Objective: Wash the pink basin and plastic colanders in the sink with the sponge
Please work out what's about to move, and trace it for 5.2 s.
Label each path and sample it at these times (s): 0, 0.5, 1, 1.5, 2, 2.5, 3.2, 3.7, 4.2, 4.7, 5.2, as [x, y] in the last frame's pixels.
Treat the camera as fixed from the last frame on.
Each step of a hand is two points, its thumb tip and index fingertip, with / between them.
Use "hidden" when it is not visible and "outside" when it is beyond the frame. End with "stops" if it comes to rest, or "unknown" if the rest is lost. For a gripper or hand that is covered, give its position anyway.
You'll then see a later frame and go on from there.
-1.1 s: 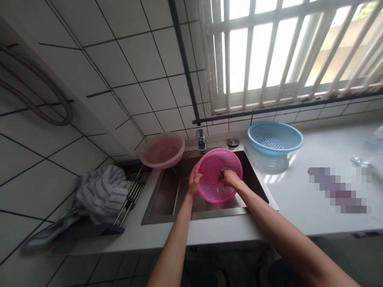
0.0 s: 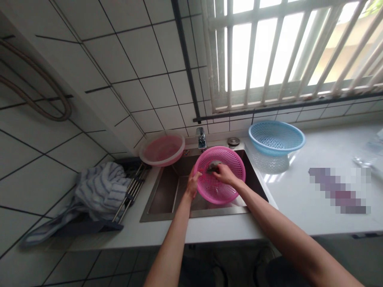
bright pink plastic colander: [220, 175] [223, 180] [223, 179] [227, 179] [227, 180] [228, 180] [226, 179] [227, 179] [222, 172] [227, 179] [225, 178]
green sponge: [213, 167] [214, 162] [212, 166] [212, 167] [213, 165] [214, 164] [208, 171] [208, 171] [209, 172] [210, 173] [205, 177]
left hand: [201, 173]/[203, 168] [204, 177]/[206, 173] [208, 179]/[205, 168] [211, 179]/[208, 168] [215, 185]/[211, 167] [215, 185]/[210, 165] [214, 183]/[209, 165] [214, 184]/[209, 165] [213, 178]/[203, 162] [209, 173]/[211, 165] [202, 169]/[210, 168]
right hand: [213, 173]/[212, 172] [215, 167]/[214, 166] [211, 171]/[209, 173] [212, 171]/[211, 174] [215, 164]/[214, 168] [212, 165]/[212, 167] [209, 170]/[211, 169] [208, 170]/[209, 169] [208, 171]/[207, 172] [207, 174]/[209, 175] [204, 180]/[206, 180]

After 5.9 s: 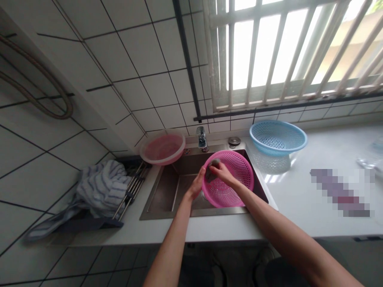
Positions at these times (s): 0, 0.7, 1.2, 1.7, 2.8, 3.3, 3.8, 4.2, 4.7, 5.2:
bright pink plastic colander: [227, 179] [225, 180] [223, 175] [224, 176] [221, 178] [220, 174] [224, 176] [220, 173] [218, 171] hidden
green sponge: [212, 168] [207, 179] [222, 159] [222, 161] hidden [222, 163] [206, 165] [213, 187] [208, 185] [201, 183]
right hand: [209, 170]/[209, 170] [204, 183]/[204, 181] [220, 164]/[220, 162] [220, 166]/[220, 165] unknown

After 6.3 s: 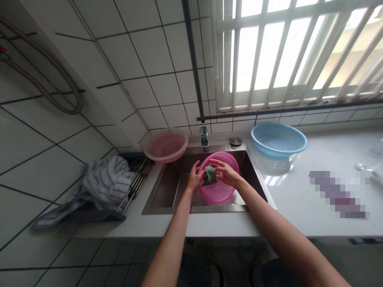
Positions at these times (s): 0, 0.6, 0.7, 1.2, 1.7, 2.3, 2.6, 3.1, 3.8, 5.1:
bright pink plastic colander: [218, 178] [214, 187] [214, 185] [220, 188] [215, 186] [217, 187] [216, 186] [216, 187] [216, 184] [219, 185]
green sponge: [209, 175] [213, 171] [219, 173] [214, 171] [224, 168] [213, 165] [221, 165] [213, 164] [217, 165] [219, 165]
left hand: [204, 170]/[200, 161] [208, 177]/[206, 167] [208, 177]/[207, 168] [210, 178]/[211, 170] [205, 177]/[207, 168] [204, 177]/[207, 169] [204, 176]/[207, 169] [209, 167]/[212, 165] [211, 167]/[214, 165] [211, 167]/[211, 168]
right hand: [214, 170]/[210, 160] [215, 171]/[210, 169] [216, 170]/[211, 168] [220, 172]/[212, 169] [224, 167]/[222, 164] [218, 165]/[215, 164] [221, 167]/[221, 164] [218, 168]/[214, 167] [218, 167]/[216, 167] [220, 167]/[219, 166]

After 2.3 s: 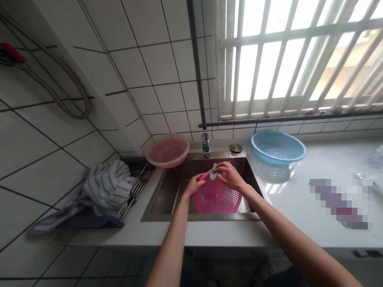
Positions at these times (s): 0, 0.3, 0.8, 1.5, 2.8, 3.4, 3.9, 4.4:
left hand: [205, 183]/[208, 175] [205, 182]/[208, 175] [210, 174]/[214, 171] stops

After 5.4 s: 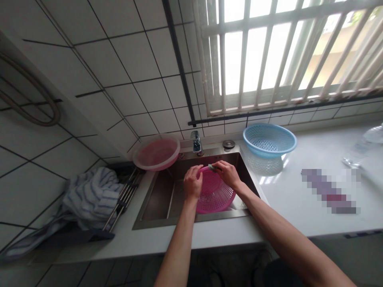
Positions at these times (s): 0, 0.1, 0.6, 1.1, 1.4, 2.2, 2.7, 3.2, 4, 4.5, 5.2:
left hand: [202, 172]/[204, 166] [204, 172]/[206, 168] [204, 172]/[206, 171] [199, 171]/[201, 170] [200, 171]/[201, 166] [202, 172]/[205, 169] [203, 172]/[206, 170] [194, 171]/[195, 168] [204, 172]/[206, 171] [196, 171]/[196, 168] [203, 172]/[206, 169]

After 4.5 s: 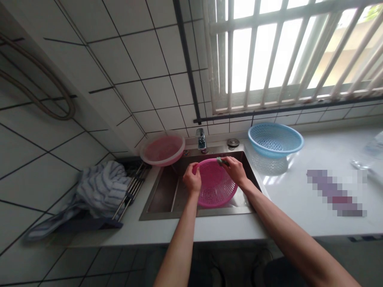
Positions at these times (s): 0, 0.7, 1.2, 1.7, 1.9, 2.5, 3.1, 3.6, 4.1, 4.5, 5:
green sponge: [221, 161] [217, 167] [223, 162] [215, 166] [217, 165] [222, 160] [218, 166] [225, 159] [214, 166] [214, 166] [220, 164]
left hand: [200, 167]/[201, 165] [208, 169]/[210, 166] [200, 168]/[201, 164] [208, 169]/[211, 167] [209, 169]/[212, 167] [202, 167]/[204, 164] [208, 169]/[210, 167] [198, 167]/[198, 163] [208, 168]/[210, 167] stops

